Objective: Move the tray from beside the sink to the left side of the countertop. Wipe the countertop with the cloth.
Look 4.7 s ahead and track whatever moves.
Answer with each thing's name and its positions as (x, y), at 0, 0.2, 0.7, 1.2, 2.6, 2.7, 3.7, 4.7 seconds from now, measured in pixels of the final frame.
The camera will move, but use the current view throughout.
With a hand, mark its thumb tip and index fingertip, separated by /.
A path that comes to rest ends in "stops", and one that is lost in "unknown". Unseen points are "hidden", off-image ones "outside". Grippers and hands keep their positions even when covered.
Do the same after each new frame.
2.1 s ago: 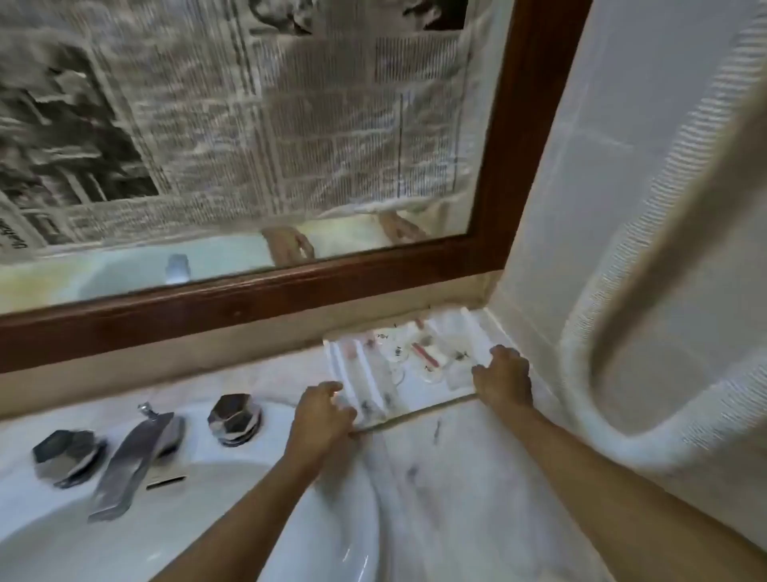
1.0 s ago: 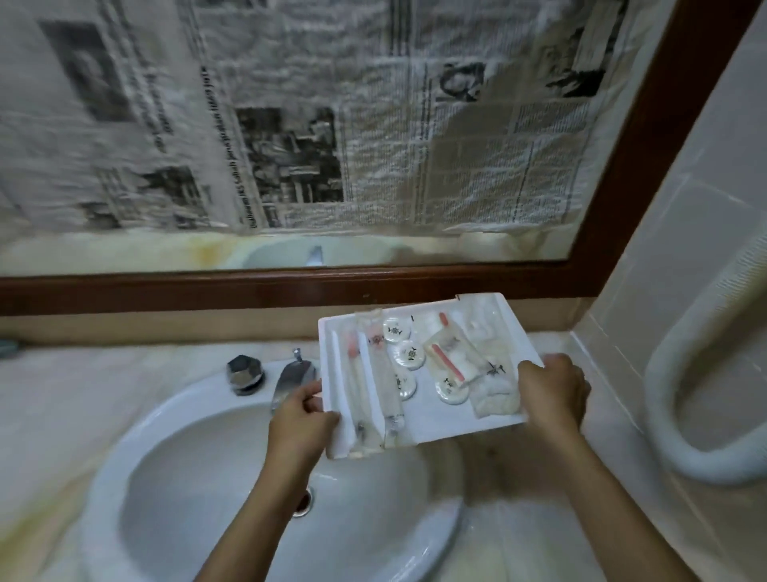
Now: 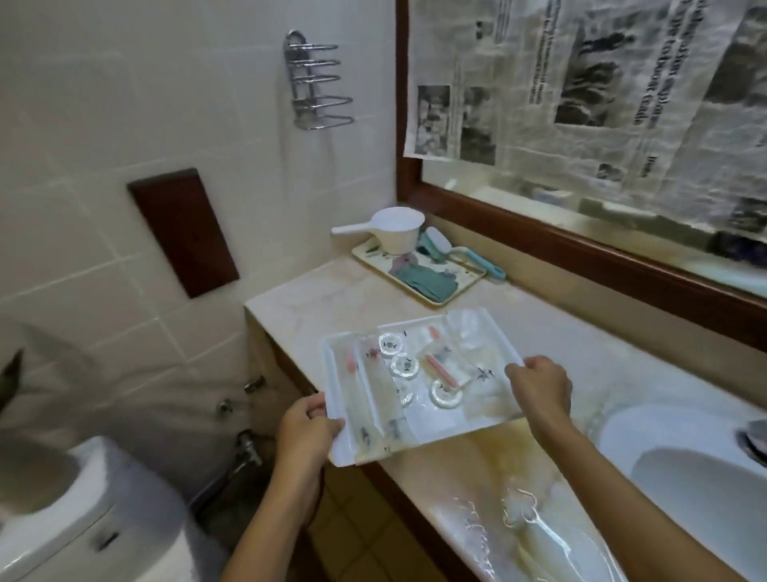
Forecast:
white tray of toiletries: (422, 383) (374, 364) (324, 345) (318, 323) (308, 311) stops
green cloth: (428, 282) (428, 282) (428, 282) (428, 282) (450, 260) (478, 276) (556, 349) (487, 394)
left hand: (336, 424)/(333, 400) (302, 390)/(297, 372) (270, 360)/(266, 348) (276, 336)/(275, 325) (356, 322)/(366, 312) (371, 327)/(382, 316) (420, 327)/(429, 324) (421, 328)/(429, 323)
right hand: (517, 373)/(519, 383) (446, 338)/(455, 344) (365, 301)/(371, 304) (349, 277)/(356, 276) (461, 246)/(455, 245) (488, 260)/(480, 262) (531, 336)/(554, 328) (460, 392)/(474, 370)

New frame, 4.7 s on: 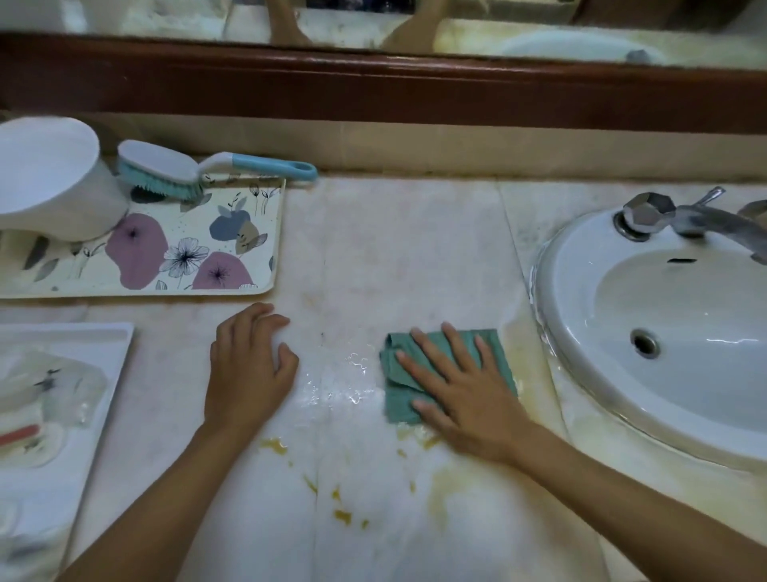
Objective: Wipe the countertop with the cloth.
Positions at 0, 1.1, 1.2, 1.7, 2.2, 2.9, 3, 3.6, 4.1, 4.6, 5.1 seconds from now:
green cloth: (446, 374) (301, 388) (306, 449) (365, 407) (533, 480) (436, 439) (401, 482) (426, 369) (492, 327) (517, 408) (562, 419)
left hand: (283, 350)/(282, 324) (186, 473)/(192, 435) (185, 474)/(191, 435) (180, 476)/(183, 439) (321, 407)/(325, 382) (357, 344)/(364, 321) (355, 344)/(363, 321) (349, 340)/(361, 320) (345, 344)/(361, 322) stops
right hand: (415, 399)/(402, 351) (259, 414)/(259, 359) (270, 489)/(254, 431) (326, 435)/(321, 379) (502, 511)/(481, 450) (395, 463)/(394, 406) (365, 520)/(354, 457) (393, 388)/(382, 341) (461, 332)/(466, 295) (478, 417)/(481, 366) (529, 430)/(525, 379)

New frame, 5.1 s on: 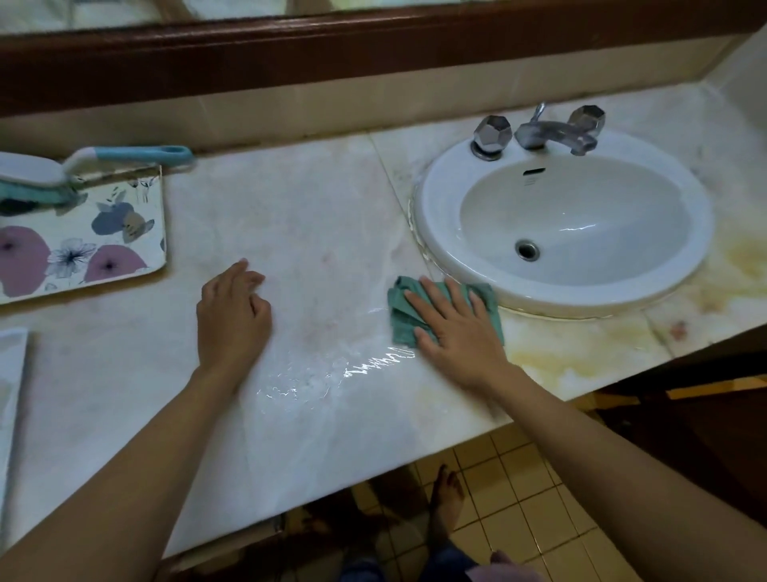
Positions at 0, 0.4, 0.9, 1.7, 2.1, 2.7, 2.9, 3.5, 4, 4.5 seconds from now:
green cloth: (445, 313) (454, 327) (523, 375) (549, 368) (425, 348) (485, 338) (531, 351) (503, 379) (497, 394) (498, 360)
left hand: (251, 301)/(259, 281) (251, 300)/(259, 278) (321, 337)/(319, 312) (340, 333)/(347, 308) (332, 333)/(344, 306) (330, 335)/(337, 308) (333, 335)/(338, 309) (350, 408)/(340, 373) (351, 409)/(341, 373) (366, 399)/(351, 368)
right hand: (418, 328)/(410, 289) (422, 332)/(424, 294) (499, 393)/(483, 356) (524, 383)/(510, 345) (402, 368)/(387, 335) (464, 358)/(447, 323) (507, 364)/(492, 326) (480, 405)/(460, 364) (475, 416)/(457, 375) (468, 372)/(460, 334)

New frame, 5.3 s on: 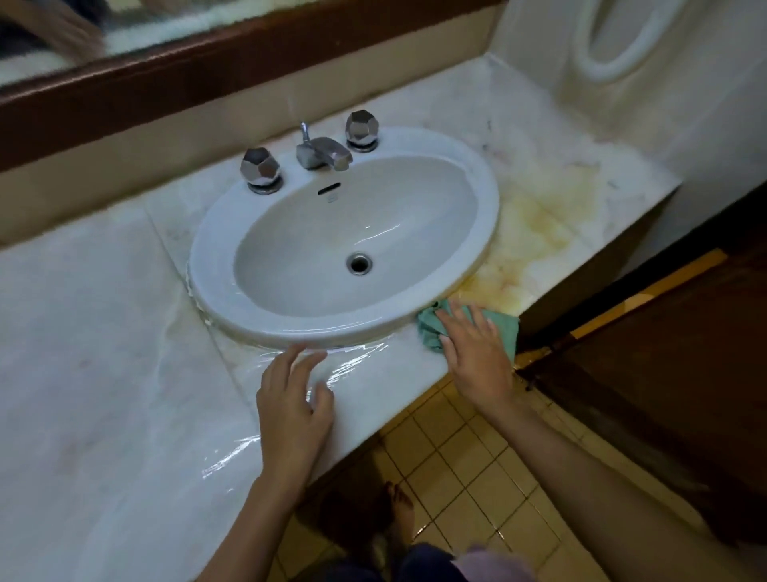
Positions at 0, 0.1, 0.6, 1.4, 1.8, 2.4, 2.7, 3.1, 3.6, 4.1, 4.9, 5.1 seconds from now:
green cloth: (469, 330) (465, 330) (584, 261) (546, 177) (586, 192) (498, 109) (545, 184) (554, 163) (571, 216) (516, 288) (448, 351) (451, 351)
left hand: (320, 386)/(324, 356) (348, 371)/(356, 344) (461, 276)/(459, 260) (481, 225)/(475, 227) (483, 216)/(470, 214) (486, 203)/(471, 203) (488, 203)/(472, 203) (488, 202)/(473, 206) (476, 227)/(479, 220) (358, 394)/(357, 373) (236, 456)/(208, 440) (235, 458)/(210, 441)
right hand: (443, 335)/(439, 312) (443, 335)/(437, 312) (597, 240)/(577, 248) (524, 174)/(521, 155) (562, 188)/(557, 167) (480, 109)/(474, 96) (523, 189)/(510, 170) (530, 160)/(528, 143) (546, 218)/(541, 192) (487, 289)/(485, 261) (429, 368)/(410, 334) (435, 366)/(414, 336)

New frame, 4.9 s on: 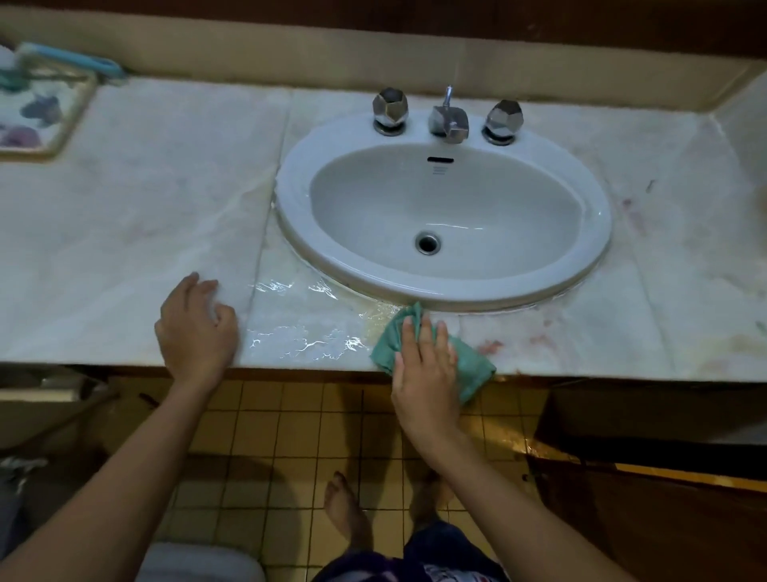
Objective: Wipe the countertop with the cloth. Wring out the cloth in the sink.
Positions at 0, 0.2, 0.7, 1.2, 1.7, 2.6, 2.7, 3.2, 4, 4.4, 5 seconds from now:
green cloth: (431, 353) (431, 353) (346, 304) (325, 339) (222, 271) (409, 364) (433, 357) (526, 297) (513, 197) (513, 191) (485, 199)
left hand: (220, 309)/(212, 286) (219, 311)/(213, 288) (220, 312)/(216, 290) (151, 310)/(161, 292) (139, 305)/(134, 286) (161, 314)/(153, 295) (202, 324)/(202, 303) (478, 303)/(506, 234) (482, 214)/(493, 161) (485, 197)/(486, 188) (480, 225)/(476, 213)
right hand: (401, 353)/(411, 317) (408, 355)/(409, 318) (319, 299)/(315, 268) (296, 370)/(273, 334) (186, 284)/(173, 264) (408, 379)/(372, 353) (444, 363)/(415, 339) (500, 280)/(469, 274) (520, 203)/(522, 205) (518, 223)/(539, 201) (499, 198)/(492, 177)

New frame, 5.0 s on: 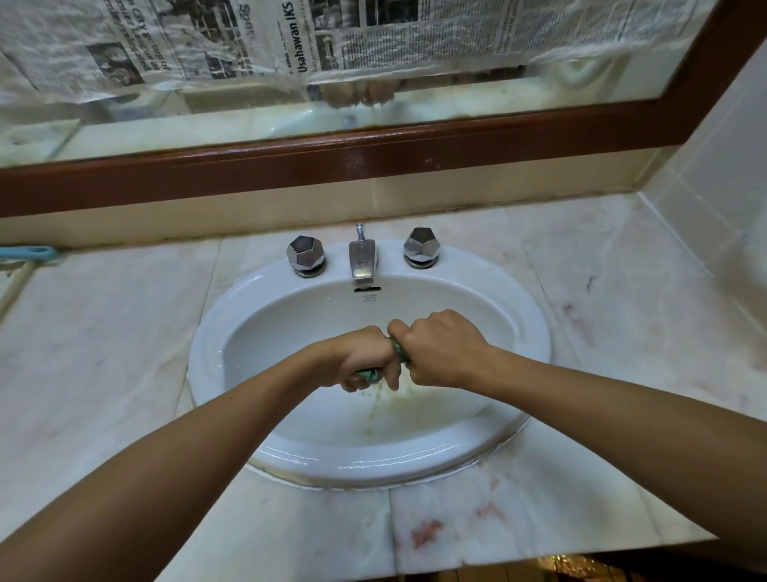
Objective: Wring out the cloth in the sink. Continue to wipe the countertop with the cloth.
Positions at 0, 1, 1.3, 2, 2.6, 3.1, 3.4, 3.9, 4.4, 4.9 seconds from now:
green cloth: (394, 354) (402, 354) (400, 362) (394, 344) (392, 364) (443, 475) (506, 549) (672, 465) (653, 350) (663, 295)
left hand: (392, 385)/(384, 374) (390, 362)/(375, 358) (389, 366)/(377, 371) (406, 383)/(381, 371) (403, 399)/(387, 394) (421, 491)/(432, 424) (454, 471)/(482, 458) (511, 450)/(532, 414) (543, 379)/(536, 350) (550, 380)/(539, 352)
right hand: (410, 349)/(400, 326) (407, 386)/(417, 374) (416, 373)/(420, 370) (426, 351)/(403, 321) (414, 365)/(402, 338) (417, 436)/(417, 474) (517, 496)/(466, 534) (667, 456)/(679, 465) (626, 371)/(639, 365) (632, 290)/(636, 269)

